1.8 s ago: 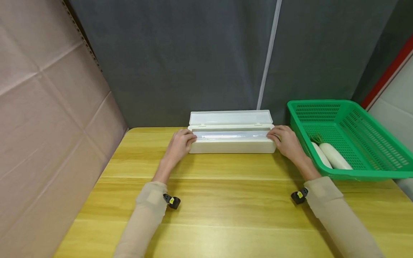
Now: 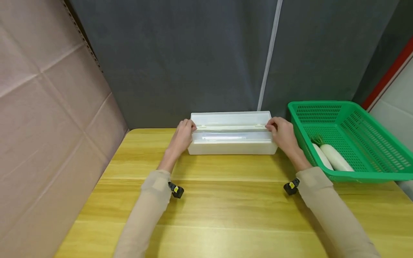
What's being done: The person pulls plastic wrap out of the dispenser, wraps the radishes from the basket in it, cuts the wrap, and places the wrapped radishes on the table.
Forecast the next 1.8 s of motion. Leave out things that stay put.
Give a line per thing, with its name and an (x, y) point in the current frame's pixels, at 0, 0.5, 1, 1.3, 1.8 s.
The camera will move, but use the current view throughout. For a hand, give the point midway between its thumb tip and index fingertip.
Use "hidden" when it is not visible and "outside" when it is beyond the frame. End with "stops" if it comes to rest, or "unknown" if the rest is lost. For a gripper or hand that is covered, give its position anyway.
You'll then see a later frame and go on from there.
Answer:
clear plastic wrap sheet: (231, 133) (231, 129) (231, 125) (231, 123) (231, 119)
left hand: (194, 128) (193, 124) (191, 116) (190, 113) (188, 105)
right hand: (269, 125) (270, 118) (272, 110) (273, 105) (275, 96)

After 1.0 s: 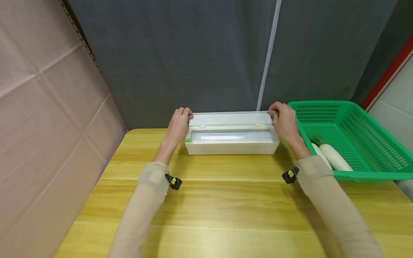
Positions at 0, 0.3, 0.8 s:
left hand: (190, 116) (190, 113) (187, 105)
right hand: (271, 110) (272, 105) (275, 96)

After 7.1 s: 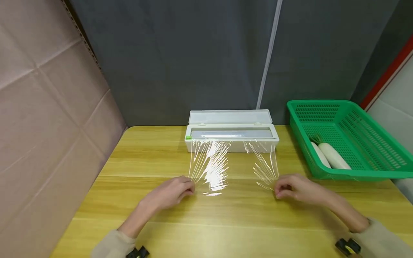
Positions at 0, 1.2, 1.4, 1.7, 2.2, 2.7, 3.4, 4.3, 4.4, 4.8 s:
right hand: (278, 198) (273, 193) (273, 193) (273, 192) (275, 179) (288, 153) (313, 136) (334, 140) (335, 142) (335, 149)

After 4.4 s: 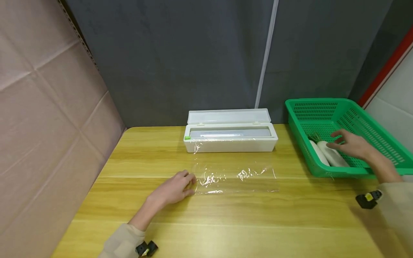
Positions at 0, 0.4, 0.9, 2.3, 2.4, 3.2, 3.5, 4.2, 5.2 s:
white radish with green top: (330, 153) (330, 153) (329, 152) (322, 128) (320, 127) (287, 125) (271, 130) (241, 148) (227, 166)
right hand: (333, 140) (334, 147) (332, 150) (325, 128) (323, 127) (290, 128) (275, 133) (246, 151) (228, 167)

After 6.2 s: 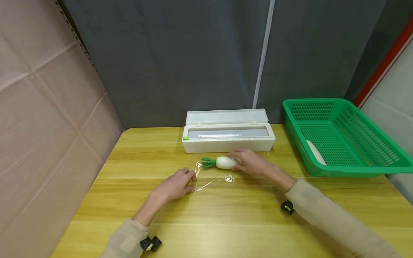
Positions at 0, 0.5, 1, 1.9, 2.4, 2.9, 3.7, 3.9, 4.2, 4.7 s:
clear plastic wrap sheet: (231, 173) (231, 172) (232, 172) (231, 171) (231, 169) (232, 164) (232, 159) (232, 157) (232, 156) (231, 154)
left hand: (194, 188) (194, 188) (194, 190) (192, 190) (191, 185) (191, 175) (193, 170) (195, 166) (196, 163) (195, 154)
right hand: (229, 163) (233, 160) (247, 166) (270, 189) (271, 182) (276, 173) (272, 162) (271, 159) (270, 157) (268, 150)

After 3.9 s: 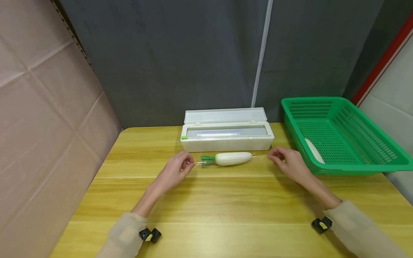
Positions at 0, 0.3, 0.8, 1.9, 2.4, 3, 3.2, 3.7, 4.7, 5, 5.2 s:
left hand: (193, 166) (195, 162) (194, 153) (194, 148) (191, 151) (189, 151) (189, 150) (185, 149) (184, 138) (187, 138) (188, 137)
right hand: (270, 157) (269, 156) (267, 149) (263, 148) (266, 150) (268, 149) (269, 147) (269, 142) (246, 133) (236, 132) (229, 132)

